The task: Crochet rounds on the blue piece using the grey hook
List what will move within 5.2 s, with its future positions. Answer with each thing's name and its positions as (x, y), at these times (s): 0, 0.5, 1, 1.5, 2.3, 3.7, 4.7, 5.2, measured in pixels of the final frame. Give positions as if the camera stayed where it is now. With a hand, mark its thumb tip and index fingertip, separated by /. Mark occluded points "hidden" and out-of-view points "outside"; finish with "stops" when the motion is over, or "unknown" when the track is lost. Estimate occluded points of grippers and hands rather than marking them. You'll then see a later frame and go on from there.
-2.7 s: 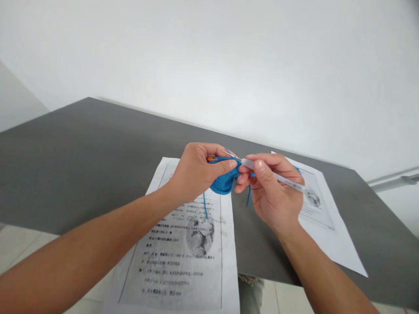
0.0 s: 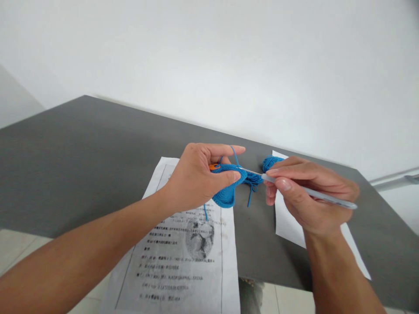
grey crochet hook: (298, 188) (292, 187) (269, 189) (273, 190) (269, 199) (272, 181) (274, 171) (276, 194)
blue crochet piece with orange stitch marker: (225, 188) (226, 178) (228, 174) (230, 183) (222, 179) (225, 180) (230, 176) (227, 179)
left hand: (242, 175)/(245, 152) (235, 167)/(246, 147) (235, 166)/(246, 148) (248, 164)/(246, 146) (247, 167)/(246, 146) (245, 164)/(242, 159) (242, 159)/(244, 136) (243, 159)/(249, 147)
right hand: (272, 180)/(274, 173) (267, 176)/(269, 169) (245, 177)/(241, 173) (251, 175)/(249, 170) (245, 190)/(246, 177) (256, 173)/(253, 164) (272, 160)/(253, 165) (256, 179)/(254, 170)

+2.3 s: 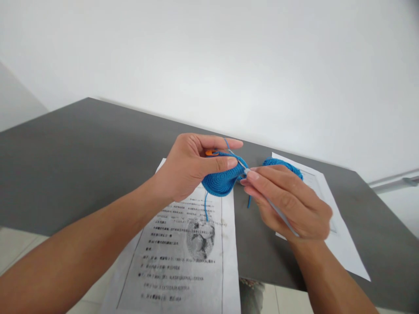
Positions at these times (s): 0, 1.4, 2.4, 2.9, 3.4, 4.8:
grey crochet hook: (265, 195) (268, 179) (270, 170) (271, 191) (255, 198) (285, 196)
blue crochet piece with orange stitch marker: (221, 177) (225, 179) (229, 175) (226, 178) (221, 181) (213, 180)
left hand: (245, 166)/(244, 147) (243, 164)/(241, 159) (240, 159)/(242, 137) (242, 159)/(247, 148) (252, 166)/(246, 152) (233, 173)/(238, 166)
right hand: (243, 188)/(244, 175) (254, 172)/(250, 163) (268, 159)/(251, 165) (253, 177)/(251, 169) (238, 184)/(237, 173) (259, 194)/(259, 183)

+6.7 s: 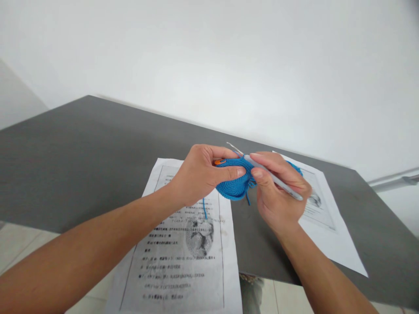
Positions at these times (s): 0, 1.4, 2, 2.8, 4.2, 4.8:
grey crochet hook: (266, 172) (266, 176) (273, 179) (286, 184) (274, 190) (279, 183)
blue crochet piece with orange stitch marker: (234, 182) (234, 184) (232, 186) (228, 185) (223, 167) (233, 181)
left hand: (252, 177)/(248, 165) (249, 175)/(230, 123) (250, 176)/(226, 120) (242, 175)/(226, 122) (232, 159)/(232, 118) (251, 168)/(238, 122)
right hand: (250, 167)/(255, 157) (245, 171)/(255, 163) (251, 172)/(259, 161) (261, 177)/(266, 171) (248, 178)/(249, 168) (256, 172)/(260, 165)

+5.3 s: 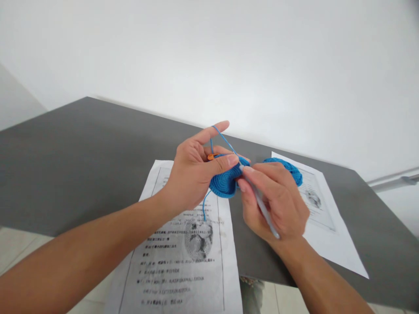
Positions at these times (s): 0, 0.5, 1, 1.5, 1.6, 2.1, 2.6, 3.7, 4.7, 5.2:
grey crochet hook: (257, 195) (269, 202) (267, 197) (266, 197) (265, 195) (276, 175) (267, 186) (263, 201) (280, 193) (288, 197)
blue crochet piece with orange stitch marker: (226, 179) (222, 180) (220, 176) (215, 176) (213, 176) (222, 181) (228, 182) (221, 186) (212, 182) (211, 188)
left hand: (254, 159)/(229, 124) (254, 162)/(232, 121) (237, 161)/(227, 116) (228, 164)/(224, 115) (228, 164)/(228, 117) (239, 169)/(240, 123) (242, 167)/(233, 119) (248, 162)/(243, 112) (239, 166)/(239, 135) (239, 179)/(247, 150)
right hand: (238, 182)/(237, 172) (245, 190)/(247, 181) (246, 186)/(245, 178) (248, 193)/(234, 186) (247, 191)/(234, 186) (271, 169)/(263, 168) (249, 174)/(249, 165) (247, 206)/(259, 191) (259, 191)/(258, 178) (268, 195)/(264, 182)

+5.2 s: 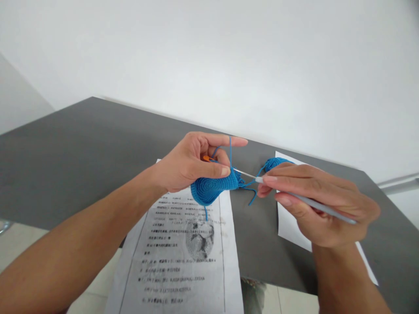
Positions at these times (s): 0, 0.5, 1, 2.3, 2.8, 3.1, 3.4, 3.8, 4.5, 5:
grey crochet hook: (293, 195) (293, 197) (299, 189) (286, 174) (293, 181) (296, 181) (296, 182) (289, 177) (281, 175) (294, 182)
blue crochet piece with orange stitch marker: (211, 186) (211, 187) (212, 189) (229, 184) (227, 184) (226, 182) (225, 182) (230, 184) (232, 187) (229, 188)
left hand: (241, 177)/(249, 147) (239, 179)/(248, 150) (243, 182)/(251, 155) (244, 173)/(241, 133) (242, 173)/(243, 134) (239, 172)/(243, 133) (239, 169)/(244, 131) (249, 168)/(244, 135) (253, 172)/(242, 135) (248, 176)/(240, 134)
right hand: (271, 194)/(268, 179) (270, 196)/(270, 182) (290, 187)/(279, 175) (280, 174)/(272, 163) (286, 181)/(276, 169) (283, 180)/(276, 169) (283, 180)/(278, 169) (283, 174)/(273, 164) (277, 173)/(268, 163) (281, 180)/(274, 169)

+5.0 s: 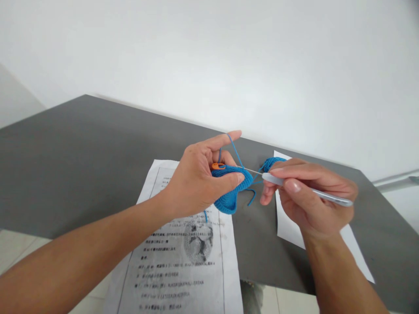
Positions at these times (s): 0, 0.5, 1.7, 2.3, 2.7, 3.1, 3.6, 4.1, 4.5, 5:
grey crochet hook: (299, 187) (302, 190) (265, 204) (282, 191) (266, 194) (267, 199) (271, 192) (291, 204) (273, 171) (273, 184)
blue crochet piece with orange stitch marker: (229, 192) (228, 191) (223, 167) (233, 187) (230, 181) (224, 184) (220, 175) (215, 176) (222, 175) (230, 180)
left hand: (249, 179)/(240, 134) (246, 177)/(240, 133) (227, 163)/(236, 127) (260, 175)/(247, 134) (252, 165)/(238, 132) (248, 164)/(241, 128) (240, 161)/(236, 128) (232, 170)/(242, 148) (238, 162)/(239, 130) (246, 160)/(238, 133)
right hand: (285, 184)/(277, 173) (287, 187)/(282, 175) (245, 187)/(239, 182) (268, 183)/(267, 169) (249, 188)/(249, 170) (247, 196)/(247, 183) (254, 191)/(247, 183) (263, 195)/(257, 189) (272, 164)/(258, 160) (261, 171)/(254, 168)

